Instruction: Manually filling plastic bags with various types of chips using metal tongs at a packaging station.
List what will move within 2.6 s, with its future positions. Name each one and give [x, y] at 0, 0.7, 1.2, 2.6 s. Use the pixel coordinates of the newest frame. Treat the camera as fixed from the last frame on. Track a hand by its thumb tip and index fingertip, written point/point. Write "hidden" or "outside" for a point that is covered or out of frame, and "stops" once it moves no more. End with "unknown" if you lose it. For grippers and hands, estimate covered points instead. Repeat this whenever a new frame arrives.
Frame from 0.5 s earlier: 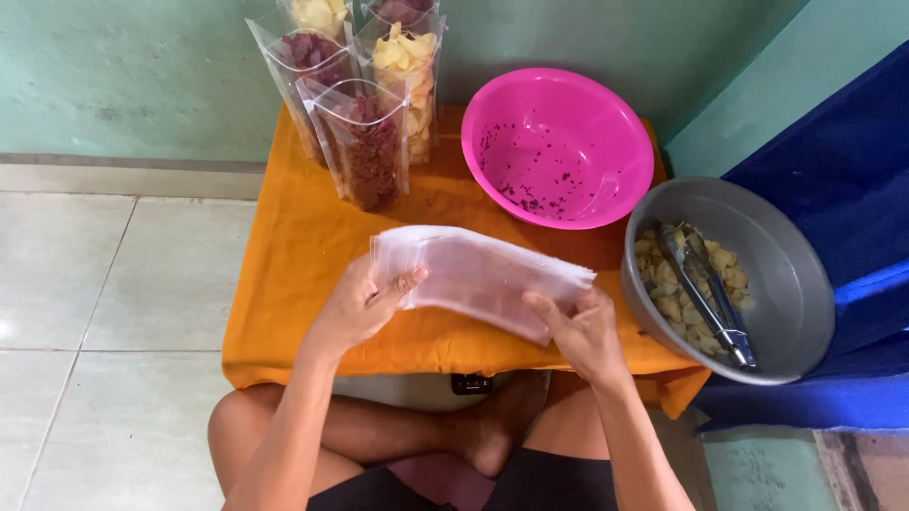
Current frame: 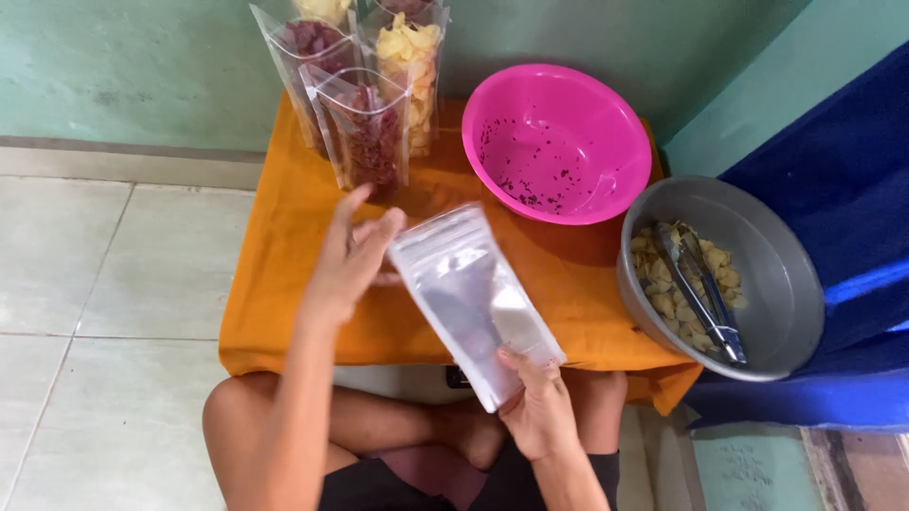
stack of empty clear plastic bags: [476, 305] [457, 298] stops
left hand: [395, 212]/[369, 189] [426, 249]/[408, 217] [460, 274]/[438, 232] [458, 390]/[475, 325]
right hand: [502, 350]/[508, 330] [492, 335]/[501, 290] [506, 309]/[505, 291] [457, 244]/[464, 211]

